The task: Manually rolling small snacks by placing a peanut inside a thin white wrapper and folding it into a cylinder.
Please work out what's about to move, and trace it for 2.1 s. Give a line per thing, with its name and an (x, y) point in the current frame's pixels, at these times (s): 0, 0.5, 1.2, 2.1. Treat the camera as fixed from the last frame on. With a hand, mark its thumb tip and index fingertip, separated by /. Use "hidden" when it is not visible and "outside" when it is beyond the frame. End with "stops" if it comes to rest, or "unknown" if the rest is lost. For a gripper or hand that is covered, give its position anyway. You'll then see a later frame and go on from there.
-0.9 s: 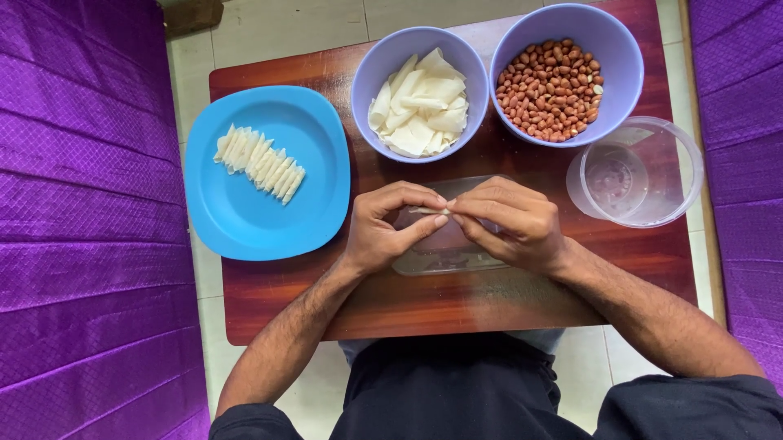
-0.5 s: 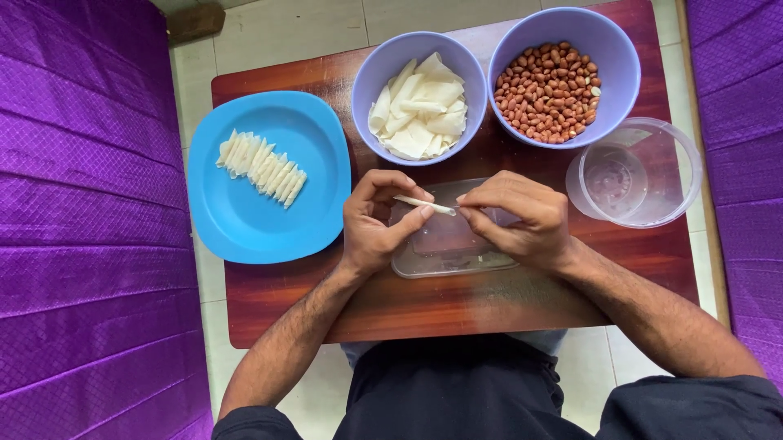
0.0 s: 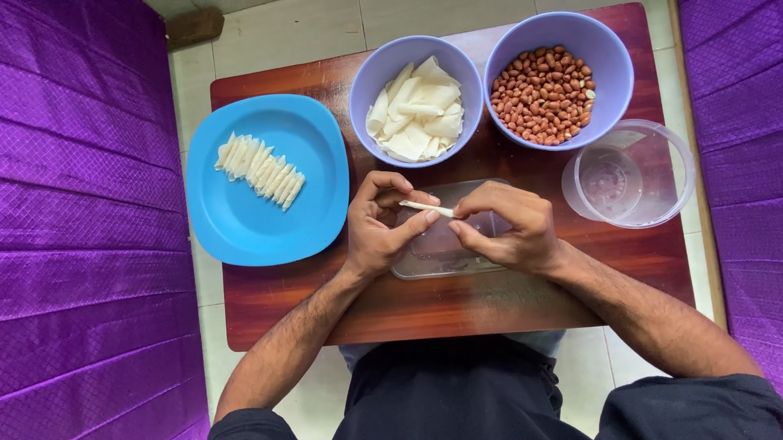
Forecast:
left hand: (434, 216)/(407, 190) (444, 219)/(426, 195) (441, 217)/(431, 204) (429, 208)/(417, 190)

